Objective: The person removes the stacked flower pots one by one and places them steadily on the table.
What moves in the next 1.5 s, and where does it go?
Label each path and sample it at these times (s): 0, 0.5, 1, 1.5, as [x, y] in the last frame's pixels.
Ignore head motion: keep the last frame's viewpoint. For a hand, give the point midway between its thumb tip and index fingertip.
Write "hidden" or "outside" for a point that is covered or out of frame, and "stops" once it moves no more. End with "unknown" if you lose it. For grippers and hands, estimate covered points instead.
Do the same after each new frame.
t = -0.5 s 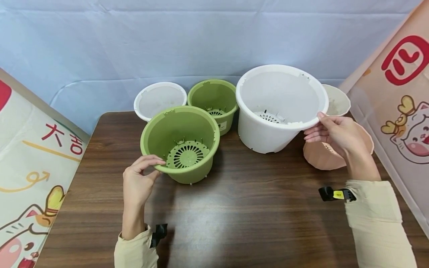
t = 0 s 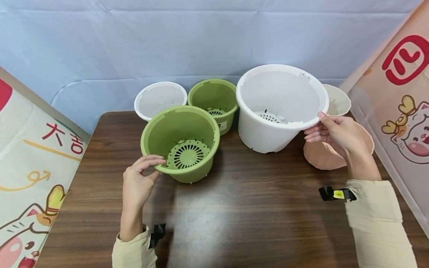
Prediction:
left hand: [168, 165] [158, 164] [148, 156] [162, 139]

